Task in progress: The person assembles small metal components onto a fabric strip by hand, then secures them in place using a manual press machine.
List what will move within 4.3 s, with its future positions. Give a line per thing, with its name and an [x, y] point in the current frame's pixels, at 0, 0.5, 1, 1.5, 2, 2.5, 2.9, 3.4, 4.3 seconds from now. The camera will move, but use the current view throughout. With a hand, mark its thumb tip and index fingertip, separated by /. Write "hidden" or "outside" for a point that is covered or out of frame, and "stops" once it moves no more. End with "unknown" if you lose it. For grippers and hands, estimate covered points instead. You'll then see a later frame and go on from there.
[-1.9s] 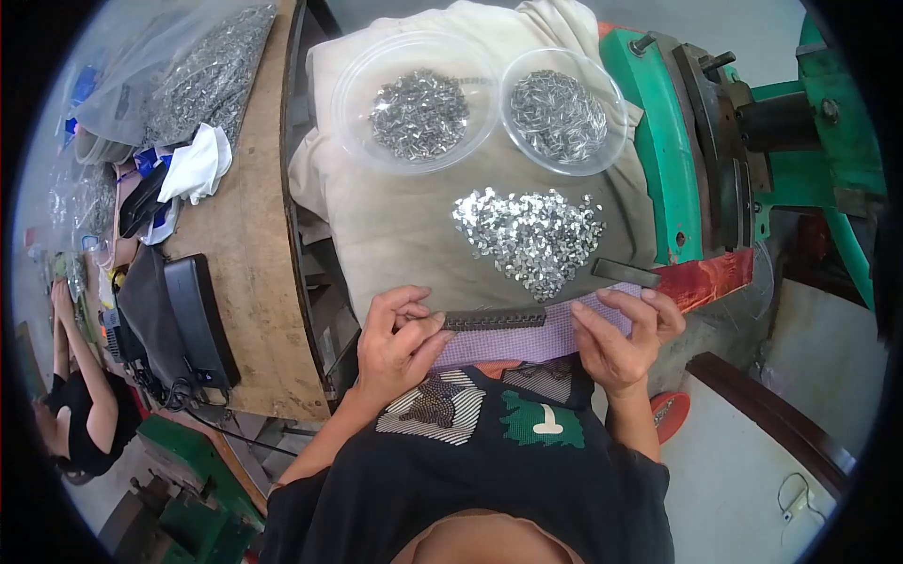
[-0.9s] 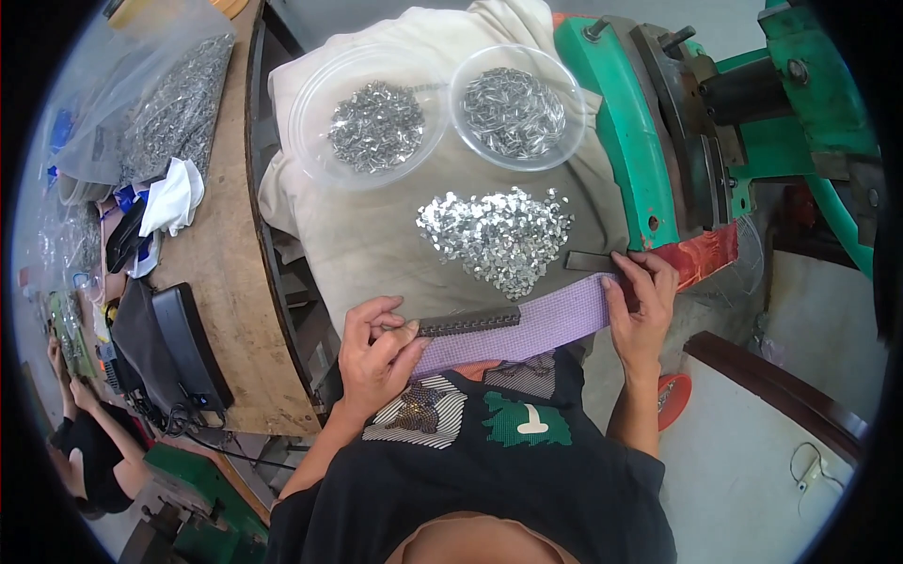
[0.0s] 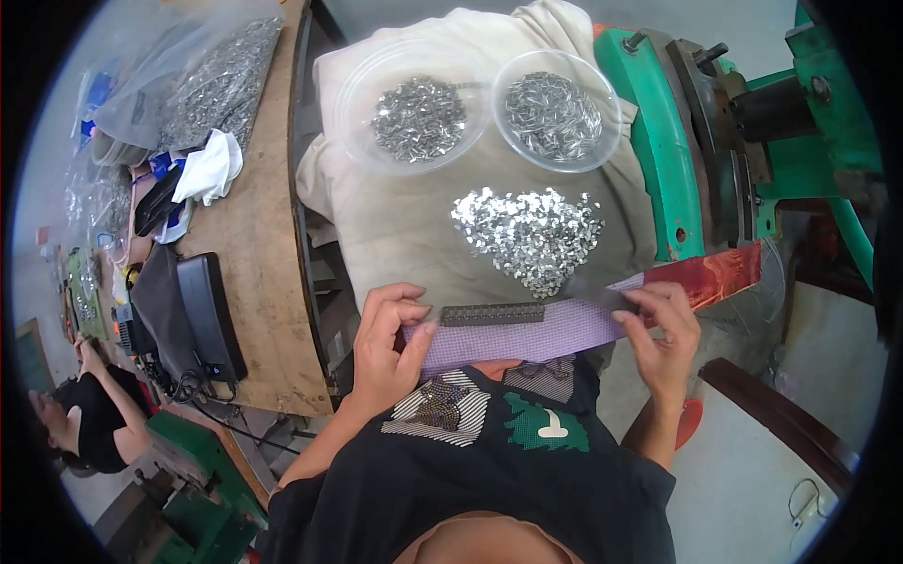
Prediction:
dark metal jig bar with a row of slots: [492, 314] [489, 307] [497, 309] [488, 340] [452, 394] [544, 284] [551, 323] [563, 270] [510, 297]
plain flat metal cover bar: [604, 296] [488, 316] [499, 319] [489, 333] [452, 388] [546, 280] [554, 320] [567, 265] [513, 294]
left hand: [434, 327]/[421, 312] [438, 314]/[429, 318] [449, 329]/[437, 328] [445, 353]/[438, 330] [410, 415]/[404, 395] [502, 266]/[501, 257] [517, 293]/[512, 286] [513, 280]/[530, 255] [482, 342]/[507, 291]
right hand: [617, 316]/[630, 293] [527, 329]/[528, 307] [540, 331]/[548, 301] [531, 339]/[532, 314] [498, 386]/[494, 368] [562, 308]/[575, 290] [562, 344]/[574, 330] [578, 283]/[587, 265] [539, 275]/[530, 273]

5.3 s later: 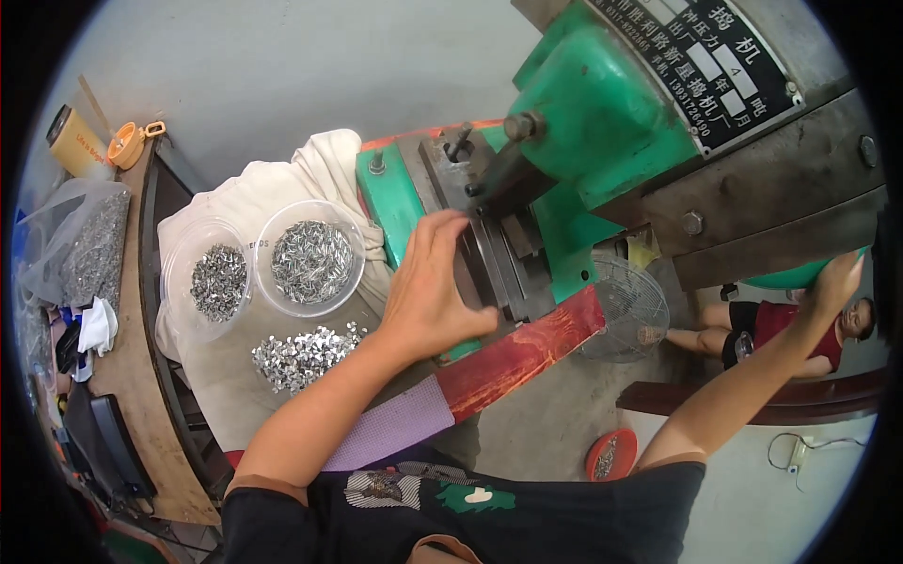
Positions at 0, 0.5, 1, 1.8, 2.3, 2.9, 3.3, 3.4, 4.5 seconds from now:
dark metal jig bar with a row of slots: [492, 265] [426, 242] [489, 221] [489, 223] [482, 230] [495, 293] [487, 285] [487, 286] [555, 363]
plain flat metal cover bar: [495, 264] [405, 246] [491, 219] [489, 221] [490, 228] [524, 297] [520, 291] [520, 292] [548, 382]
green press handwheel: [801, 274] [838, 277] [814, 303] hidden hidden [799, 260] [767, 253] stops
sliding steel press die block: [505, 262] [435, 245] [505, 225] [505, 226] [502, 234] [529, 294] [522, 290] [521, 290] [512, 290]
left hand: [484, 308]/[461, 220] [437, 279]/[398, 200] [499, 263]/[467, 179] [501, 268]/[472, 179] [495, 269]/[462, 183] [488, 339]/[475, 250] [479, 332]/[469, 241] [479, 332]/[469, 240] [482, 374]/[483, 334]

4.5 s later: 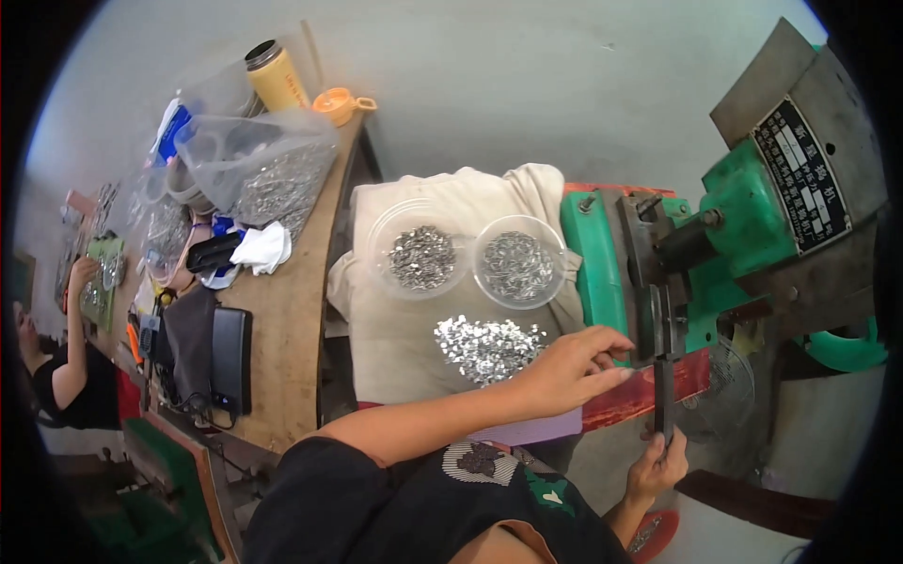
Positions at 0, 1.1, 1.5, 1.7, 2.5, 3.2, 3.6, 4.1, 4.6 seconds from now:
dark metal jig bar with a row of slots: [663, 395] [409, 241] [468, 409] [465, 410] [448, 407] [459, 410] [448, 406] stops
plain flat metal cover bar: [665, 395] [532, 350] [581, 396] [576, 394] [559, 387] stops
left hand: [622, 376]/[627, 348] [408, 280]/[419, 256] [452, 424]/[465, 424] [445, 434]/[446, 422] [433, 432]/[430, 413] [432, 423]/[428, 411] [423, 401]/[428, 391] [423, 400]/[427, 386] [424, 402]/[426, 380]
right hand: [657, 432]/[657, 425] [571, 347]/[579, 332] [607, 399]/[617, 392] [595, 403]/[608, 392] [467, 411]/[468, 402] [534, 287]/[540, 279] [521, 339]/[521, 325] [468, 407]/[466, 392] [464, 392]/[455, 368]

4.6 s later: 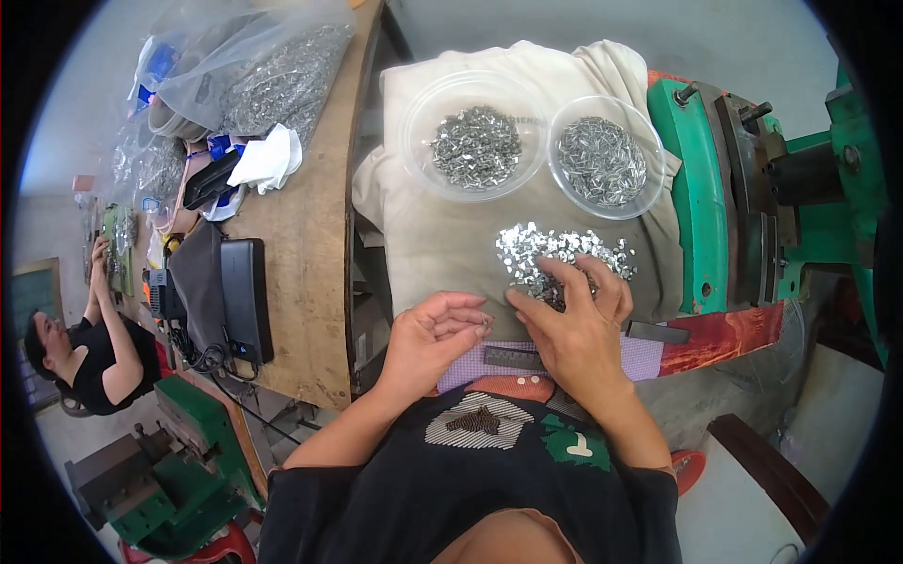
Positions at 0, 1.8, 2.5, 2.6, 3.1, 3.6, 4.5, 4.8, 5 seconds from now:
left hand: [478, 331]/[480, 302] [444, 242]/[440, 204] [485, 299]/[493, 287] [500, 305]/[506, 292] [495, 300]/[494, 290] [505, 298]/[505, 288] [470, 318]/[478, 307] [472, 322]/[471, 314] [482, 353]/[479, 345]
right hand: [527, 320]/[518, 291] [538, 312]/[538, 304] [528, 358]/[535, 351] [518, 365]/[524, 359] [542, 311]/[544, 303] [542, 320]/[544, 311] [529, 363]/[533, 358] [544, 347]/[546, 336] [542, 318]/[547, 312]

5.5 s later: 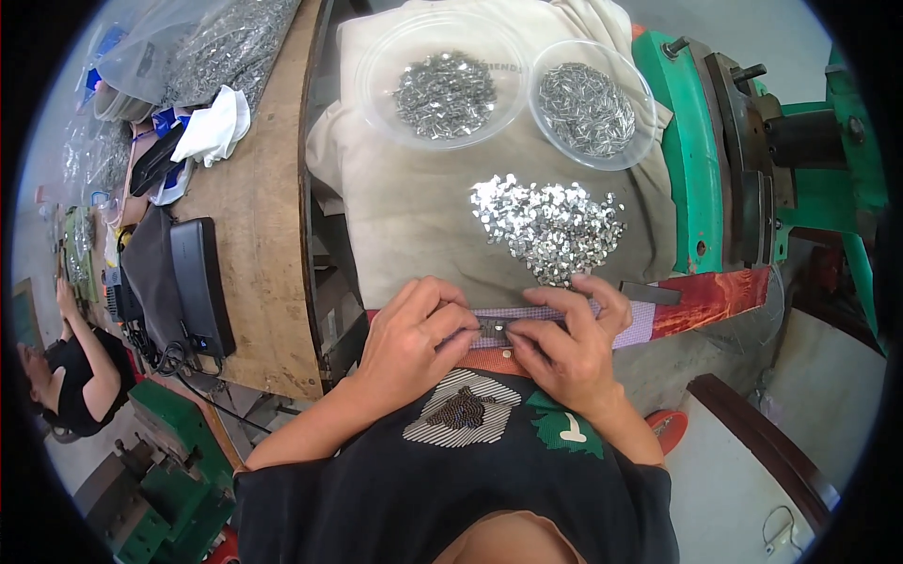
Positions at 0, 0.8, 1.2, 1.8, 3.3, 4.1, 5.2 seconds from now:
dark metal jig bar with a row of slots: [495, 327] [511, 330] [511, 330] [511, 330] [505, 333] [510, 331] [513, 331]
left hand: [466, 338]/[465, 324] [470, 291]/[470, 270] [484, 246]/[481, 235] [471, 337]/[470, 327] [486, 343]/[486, 326] [475, 352]/[474, 323] [484, 348]/[482, 328]
right hand: [518, 342]/[520, 332] [538, 285]/[542, 279] [530, 272]/[536, 265] [521, 264]/[522, 251] [527, 343]/[527, 331] [554, 288]/[555, 278] [528, 283]/[525, 276]

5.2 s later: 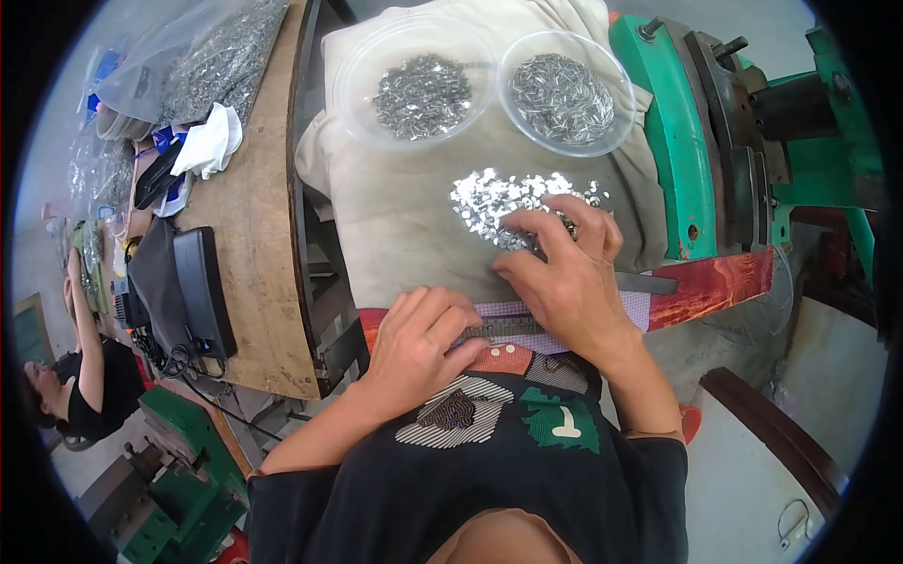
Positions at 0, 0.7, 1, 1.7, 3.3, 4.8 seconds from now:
left hand: [476, 345]/[472, 325] [471, 249]/[475, 232] [464, 266]/[467, 254] [491, 342]/[494, 328] [447, 303]/[450, 284] [448, 289]/[443, 277]
right hand: [516, 278]/[513, 271] [529, 297]/[526, 286] [512, 270]/[510, 261] [509, 272]/[513, 265] [502, 264]/[504, 261] [480, 245]/[478, 239]

